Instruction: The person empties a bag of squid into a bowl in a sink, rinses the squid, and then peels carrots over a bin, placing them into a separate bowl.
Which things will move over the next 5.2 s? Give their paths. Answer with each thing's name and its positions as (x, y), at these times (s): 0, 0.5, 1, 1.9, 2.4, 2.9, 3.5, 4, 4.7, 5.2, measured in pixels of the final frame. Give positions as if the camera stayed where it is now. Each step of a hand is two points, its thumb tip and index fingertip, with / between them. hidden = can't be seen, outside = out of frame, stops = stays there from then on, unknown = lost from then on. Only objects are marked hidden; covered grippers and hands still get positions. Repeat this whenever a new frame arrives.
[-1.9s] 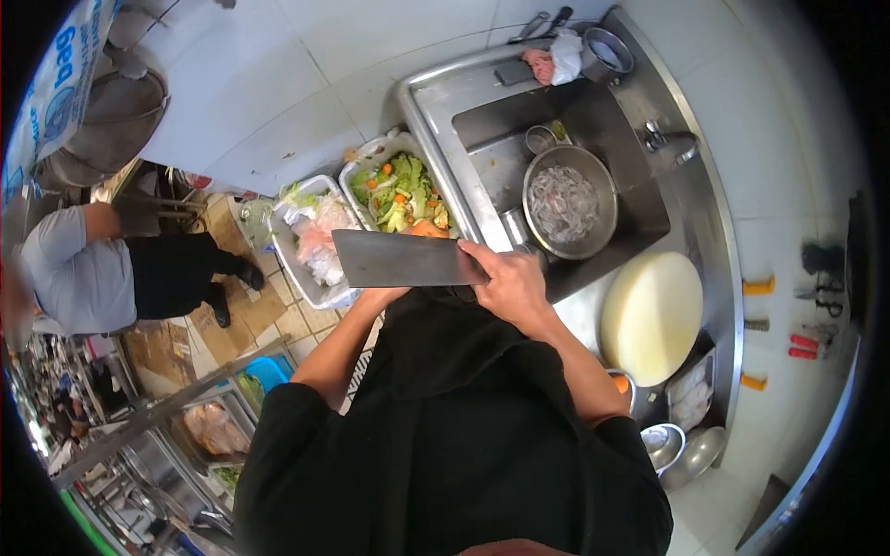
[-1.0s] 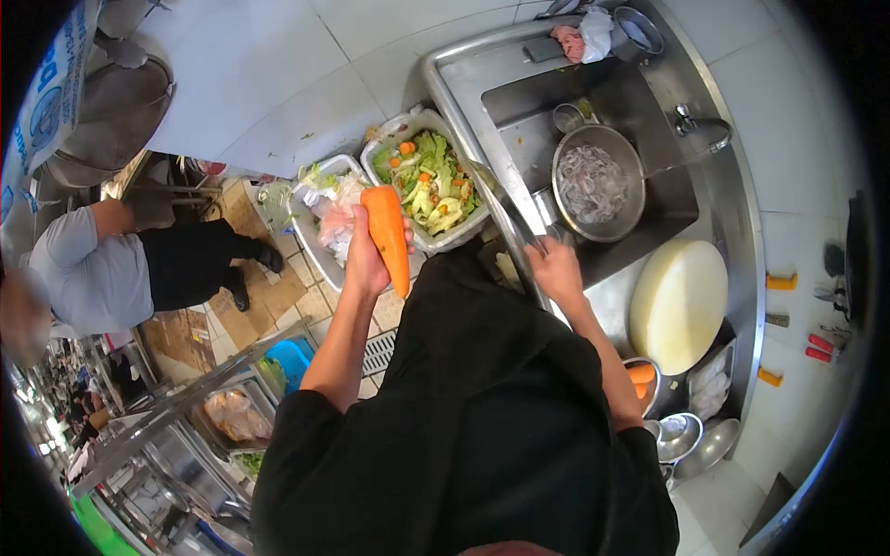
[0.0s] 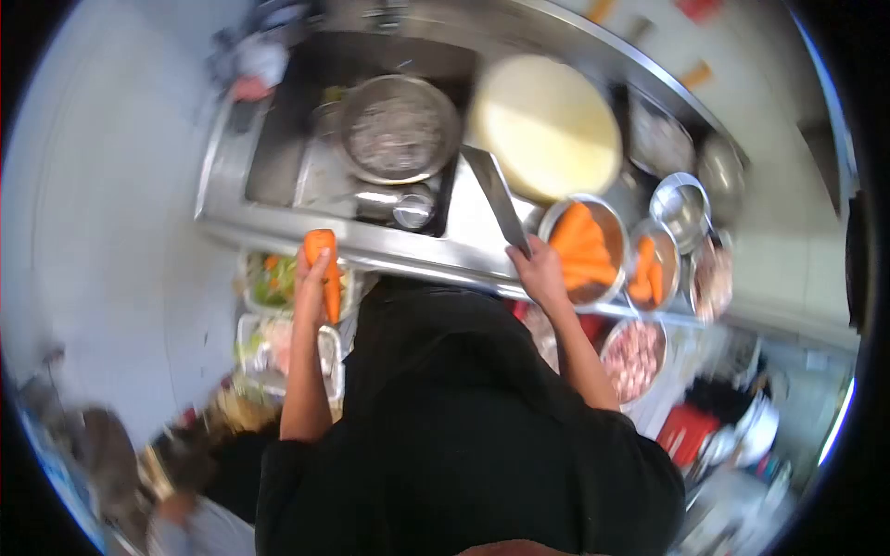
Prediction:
cleaver with wooden handle: (498, 202) (649, 301) (649, 356) (518, 275) (290, 360) (285, 371) (328, 302) (584, 271) (629, 355) (648, 348)
long tapered carrot: (325, 271) (569, 243) (578, 231) hidden hidden hidden hidden hidden hidden hidden
carrot with green stem: (640, 288) (648, 290) (656, 292) (374, 236) (291, 330) (277, 355) (272, 370) (448, 260) (596, 226) (596, 226)
medium carrot: (645, 256) (645, 256) (645, 256) (645, 256) (645, 256) (645, 256) (645, 256) (645, 256) (639, 264) (669, 260)
left hand: (326, 250)/(323, 241) (592, 262)/(594, 221) (647, 303)/(649, 287) (409, 259)/(385, 232) (304, 338)/(299, 329) (296, 368)/(288, 358) (289, 366)/(280, 366) (462, 286)/(456, 247) (647, 279)/(646, 261) (676, 265)/(677, 259)
right hand: (512, 249)/(517, 248) (623, 329)/(622, 325) (624, 370)/(620, 373) (512, 286)/(514, 266) (330, 340)/(309, 332) (315, 350)/(297, 343) (361, 316)/(367, 306) (567, 321)/(572, 311) (606, 370)/(601, 376) (624, 362)/(619, 365)

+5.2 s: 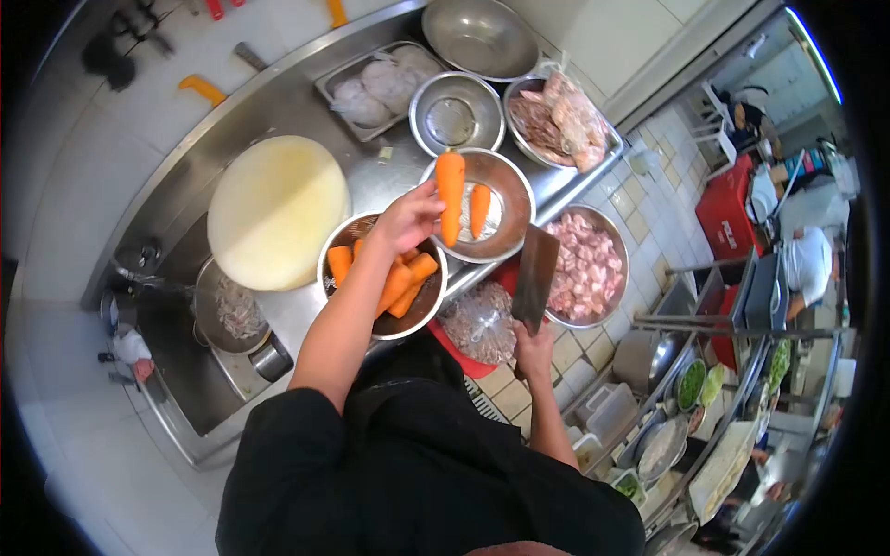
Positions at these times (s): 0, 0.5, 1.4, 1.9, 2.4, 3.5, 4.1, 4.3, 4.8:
cleaver with wooden handle: (534, 281) (264, 385) (285, 465) (281, 390) (481, 282) (501, 257) (281, 475) (285, 495) (301, 466)
medium carrot: (449, 195) (235, 387) (267, 527) (249, 452) (339, 247) (339, 242) hidden hidden hidden
small carrot: (480, 208) (480, 208) (480, 208) (480, 208) (480, 208) (385, 229) (266, 462) (269, 487) (296, 532)
left hand: (441, 204)/(451, 186) (257, 401)/(251, 394) (276, 518)/(276, 515) (269, 456)/(257, 444) (346, 257)/(341, 234) (405, 247)/(400, 223) (282, 464)/(272, 459) (283, 488)/(276, 484) (300, 529)/(294, 526)
right hand: (516, 323)/(517, 328) (296, 394)/(275, 383) (282, 458)/(281, 453) (293, 405)/(296, 395) (477, 333)/(480, 326) (497, 306)/(498, 301) (294, 462)/(271, 459) (290, 483)/(270, 483) (309, 464)/(306, 457)

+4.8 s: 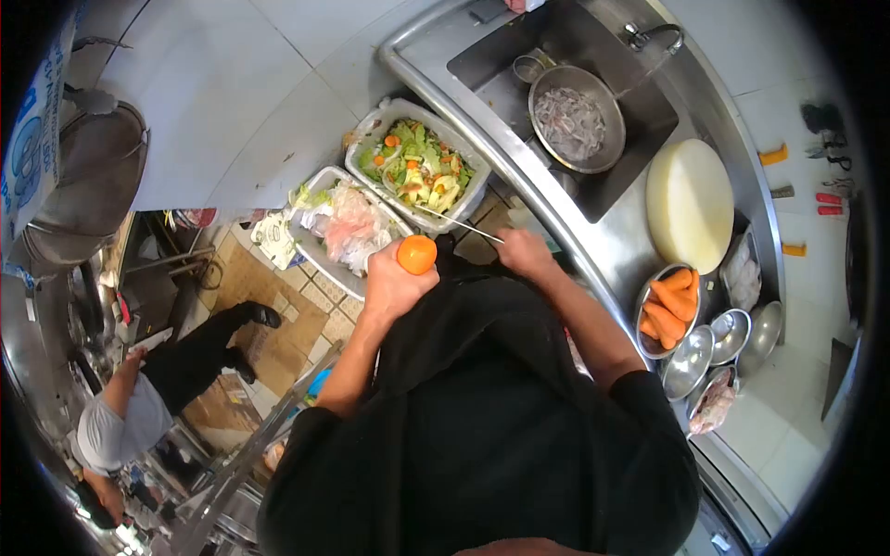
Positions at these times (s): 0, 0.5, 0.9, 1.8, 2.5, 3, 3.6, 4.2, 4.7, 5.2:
cleaver with wooden handle: (462, 225) (548, 189) (723, 216) (711, 215) stops
small carrot: (416, 254) (391, 217) (462, 166) (489, 173) (478, 179) (450, 179) (400, 203) (411, 205) (410, 219) (390, 208)
metal vegetable peeler: hidden hidden hidden hidden (837, 180) (608, 136) (430, 182) (411, 204) (416, 176) (403, 182)
left hand: (429, 263)/(418, 247) (411, 233)/(395, 210) (482, 179)/(466, 156) (484, 159)/(480, 166) (468, 166)/(482, 172) (440, 162)/(456, 165) (383, 185)/(401, 185) (392, 190)/(411, 185) (391, 201)/(412, 201) (370, 194)/(386, 191)
right hand: (498, 250)/(499, 243) (567, 240)/(573, 231) (718, 259)/(727, 250) (837, 174)/(834, 175) unknown

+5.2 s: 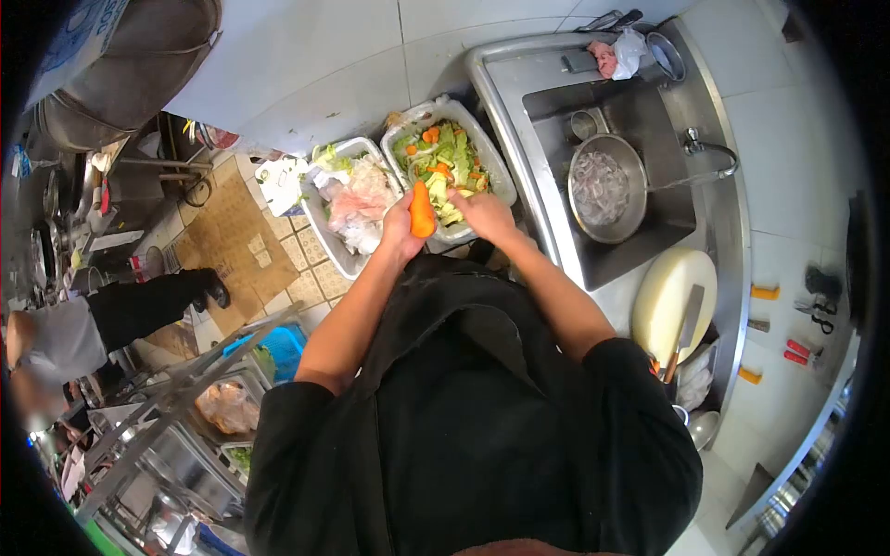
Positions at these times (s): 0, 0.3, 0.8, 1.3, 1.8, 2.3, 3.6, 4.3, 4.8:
small carrot: (421, 210) (427, 211) (423, 211) (416, 207) (423, 208) (437, 202) (432, 194) (425, 199) (421, 190)
metal vegetable peeler: (452, 197) (433, 219) (460, 178) (485, 185) (485, 174) (490, 164) (471, 144) (431, 171) (426, 199)
left hand: (408, 190)/(424, 193) (412, 190)/(430, 190) (410, 191)/(427, 196) (402, 189)/(416, 188) (409, 190)/(423, 190) (423, 185)/(439, 185) (420, 172)/(436, 176) (410, 181)/(425, 180) (406, 171)/(421, 168)
right hand: (453, 195)/(470, 212) (439, 210)/(463, 226) (454, 161)/(478, 177) (483, 174)/(501, 182) (497, 163)/(501, 159) (500, 153)/(502, 149) (469, 141)/(486, 162) (439, 175)/(463, 189) (434, 190)/(459, 206)

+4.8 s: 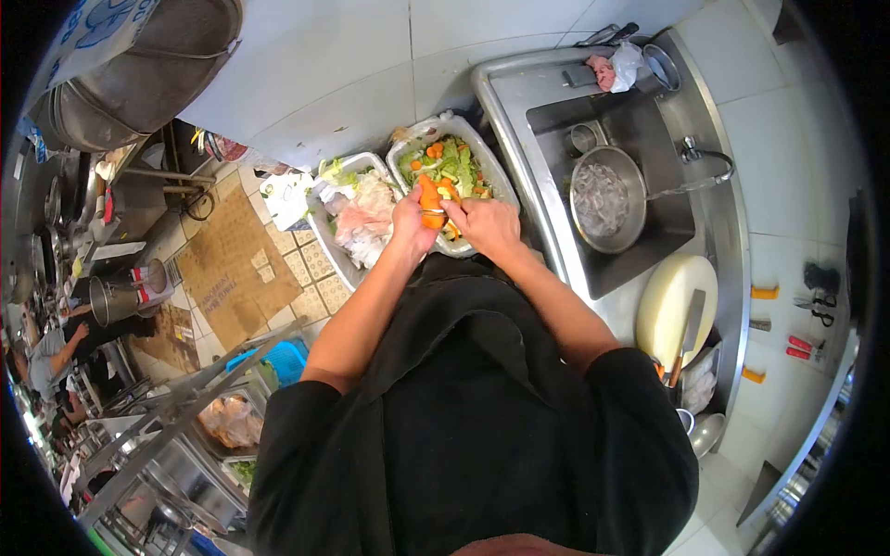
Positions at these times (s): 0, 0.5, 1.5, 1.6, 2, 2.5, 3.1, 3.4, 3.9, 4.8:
small carrot: (431, 203) (453, 216) (414, 195) (408, 195) (432, 216) (434, 208) (427, 198) (429, 197) (449, 186) (451, 214)
metal vegetable peeler: (438, 211) (466, 154) (420, 216) (412, 214) (471, 160) (438, 209) (439, 197) (458, 176) (457, 171) (462, 166)
left hand: (416, 185)/(431, 182) (432, 195)/(448, 200) (395, 185)/(412, 180) (392, 183)/(409, 180) (418, 195)/(433, 198) (419, 192)/(435, 192) (409, 182)/(425, 181) (409, 182)/(425, 181) (428, 168)/(446, 166) (434, 189)/(450, 192)
right hand: (447, 202)/(470, 218) (471, 152)/(490, 171) (426, 200)/(453, 216) (423, 192)/(446, 208) (472, 155)/(488, 173) (448, 197)/(471, 216) (451, 186)/(473, 204) (461, 173)/(478, 187) (469, 170)/(486, 186) (468, 159)/(487, 178)

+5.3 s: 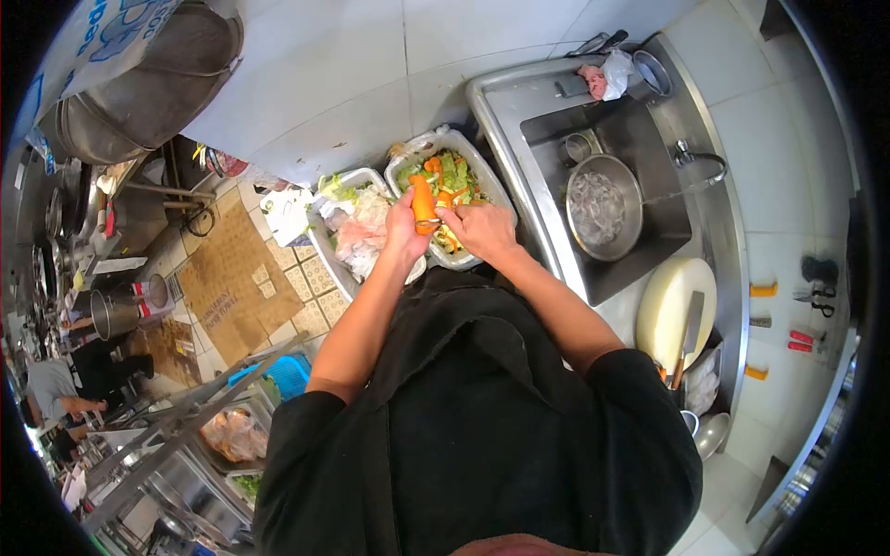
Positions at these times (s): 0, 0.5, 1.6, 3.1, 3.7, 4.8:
small carrot: (423, 206) (428, 208) (601, 261) (684, 430) hidden hidden
large thick carrot: hidden hidden (645, 411) (689, 244) (467, 202) (418, 211)
metal vegetable peeler: (432, 221) (466, 160) (545, 220) (668, 321) (483, 218) (438, 216)
left hand: (408, 189)/(425, 187) (411, 188)/(430, 189) (542, 201)/(542, 204) (668, 221)/(667, 217) (450, 189)/(466, 192) (405, 198)/(421, 198)
right hand: (442, 210)/(465, 223) (465, 155)/(484, 178) (545, 224)/(533, 226) (665, 310)/(659, 309) (501, 215)/(509, 232) (446, 204)/(470, 220)

